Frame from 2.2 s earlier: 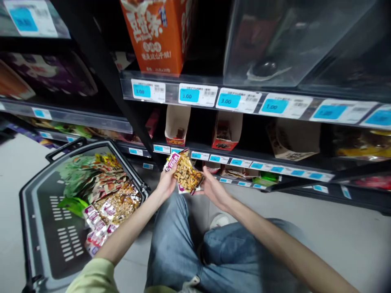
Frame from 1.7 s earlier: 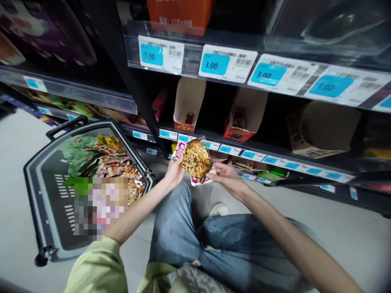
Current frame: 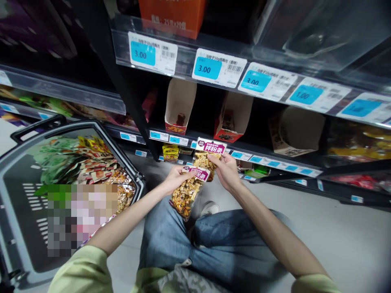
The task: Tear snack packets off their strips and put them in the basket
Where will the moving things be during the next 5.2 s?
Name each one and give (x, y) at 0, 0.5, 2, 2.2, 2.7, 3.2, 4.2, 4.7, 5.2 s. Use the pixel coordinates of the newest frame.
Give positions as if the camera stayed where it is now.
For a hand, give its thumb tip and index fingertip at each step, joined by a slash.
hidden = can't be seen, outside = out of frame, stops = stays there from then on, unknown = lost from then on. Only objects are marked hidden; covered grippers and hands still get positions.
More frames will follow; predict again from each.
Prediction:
right hand: (209, 156)/(210, 150) (207, 160)/(210, 154) (214, 155)/(213, 153) (214, 156)/(215, 153) (205, 162)/(207, 156) (203, 163)/(206, 155) (200, 166)/(203, 158) (198, 167)/(201, 160) (201, 163)/(200, 157)

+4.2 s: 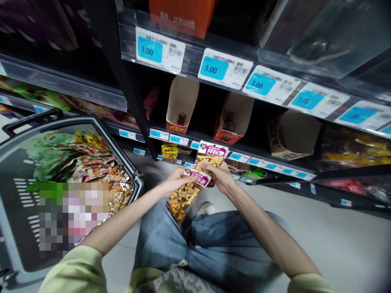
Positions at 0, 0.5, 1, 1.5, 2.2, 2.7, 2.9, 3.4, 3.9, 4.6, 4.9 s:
clear noodle snack packet with purple header: (210, 160) (210, 160) (207, 155) (227, 150) (239, 153) (207, 157) (203, 158) (202, 154) (200, 148) stops
clear noodle snack packet with purple header: (185, 196) (185, 195) (184, 190) (180, 184) (180, 188) (177, 204) (183, 209) (184, 200) (186, 194) stops
left hand: (199, 178)/(200, 178) (197, 177)/(200, 175) (195, 172)/(197, 170) (189, 163)/(189, 168) (191, 167)/(191, 172) (200, 191)/(199, 197) (202, 197)/(201, 194) (196, 174)/(196, 182) (191, 167)/(193, 169) stops
right hand: (200, 166)/(203, 158) (198, 167)/(201, 160) (202, 163)/(201, 157) (225, 150)/(219, 153) (221, 160)/(223, 165) (213, 156)/(210, 157) (207, 159)/(207, 160) (203, 165)/(205, 157) (201, 167)/(202, 158) (204, 163)/(207, 157) (202, 166)/(207, 157)

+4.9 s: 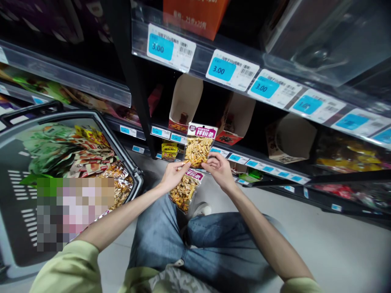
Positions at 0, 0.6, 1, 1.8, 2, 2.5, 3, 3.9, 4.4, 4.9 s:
clear noodle snack packet with purple header: (199, 146) (211, 168) (209, 181) (237, 168) (233, 167) (223, 165) hidden hidden hidden hidden
clear noodle snack packet with purple header: (185, 190) (182, 200) (177, 203) (176, 198) (175, 199) (176, 196) (177, 197) (188, 163) (189, 159) (185, 157)
left hand: (191, 165)/(193, 166) (197, 177)/(193, 186) (194, 181)/(195, 184) (186, 185)/(182, 187) (186, 186)/(182, 188) (183, 185)/(182, 188) (183, 183)/(184, 185) (185, 160)/(178, 145) (185, 162)/(180, 151) (182, 156)/(181, 154)
right hand: (203, 165)/(208, 156) (220, 161)/(219, 148) (214, 187)/(207, 181) (246, 171)/(242, 171) (242, 172)/(239, 169) (230, 165)/(229, 163) (224, 168)/(222, 165) (188, 156)/(194, 147) (184, 157)/(189, 146) (183, 152)/(188, 144)

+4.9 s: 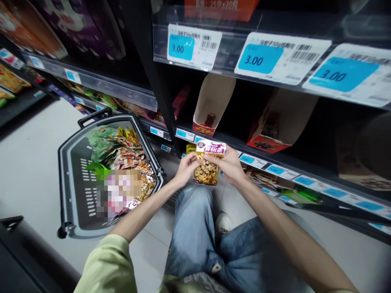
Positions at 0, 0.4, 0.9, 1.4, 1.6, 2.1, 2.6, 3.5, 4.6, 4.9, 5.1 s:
clear noodle snack packet with purple header: (208, 163) (208, 157) (198, 152) (197, 155) (197, 155) (206, 152) (209, 150) (206, 152) (203, 152) (202, 152) (200, 155)
left hand: (204, 161)/(203, 158) (204, 162)/(200, 156) (194, 155)/(192, 153) (199, 158)/(196, 151) (203, 161)/(198, 153) (199, 165)/(200, 157) (202, 166)/(203, 160) (201, 163)/(200, 163) (196, 161)/(195, 161) (196, 161)/(194, 162) (198, 162)/(199, 157)
right hand: (205, 157)/(212, 148) (207, 149)/(210, 143) (209, 154)/(210, 149) (205, 156)/(208, 151) (206, 157)/(207, 153) (210, 151)/(213, 149) (213, 149)/(217, 147) (210, 151)/(213, 149) (206, 151)/(210, 150) stops

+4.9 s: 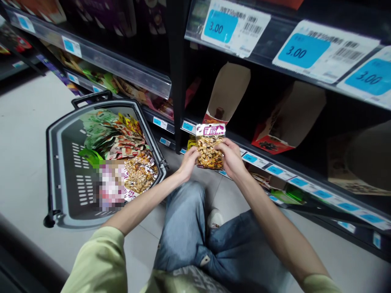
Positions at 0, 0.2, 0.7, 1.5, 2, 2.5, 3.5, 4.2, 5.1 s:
clear noodle snack packet with purple header: (210, 146) (208, 149) (206, 149) (204, 148) (215, 139) (209, 139) (204, 150) (205, 149) (206, 156)
left hand: (202, 155)/(199, 155) (204, 156)/(205, 151) (206, 156)/(207, 151) (206, 155)/(205, 153) (210, 157)/(207, 154) (208, 157)/(204, 153) (201, 151)/(207, 148) (203, 149)/(202, 146) (205, 152)/(205, 149)
right hand: (215, 145)/(218, 144) (213, 147)/(215, 145) (211, 154)/(212, 146) (205, 158)/(206, 146) (212, 151)/(215, 138) (217, 160)/(218, 151) (209, 159)/(209, 150) (212, 151)/(216, 150) (210, 151)/(208, 147)

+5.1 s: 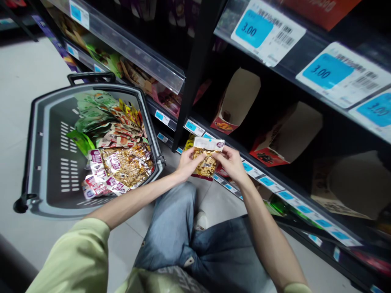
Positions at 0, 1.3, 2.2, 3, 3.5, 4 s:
clear noodle snack packet with purple header: (206, 158) (208, 157) (206, 150) (209, 150) stops
left hand: (206, 154)/(206, 150) (209, 154)/(207, 150) (206, 156)/(204, 152) (211, 161)/(206, 151) (211, 164)/(206, 151) (212, 167)/(207, 150)
right hand: (211, 154)/(209, 149) (210, 158)/(214, 148) (212, 158)/(217, 149) (214, 157)/(221, 147) (211, 162)/(217, 152) (212, 160)/(216, 151)

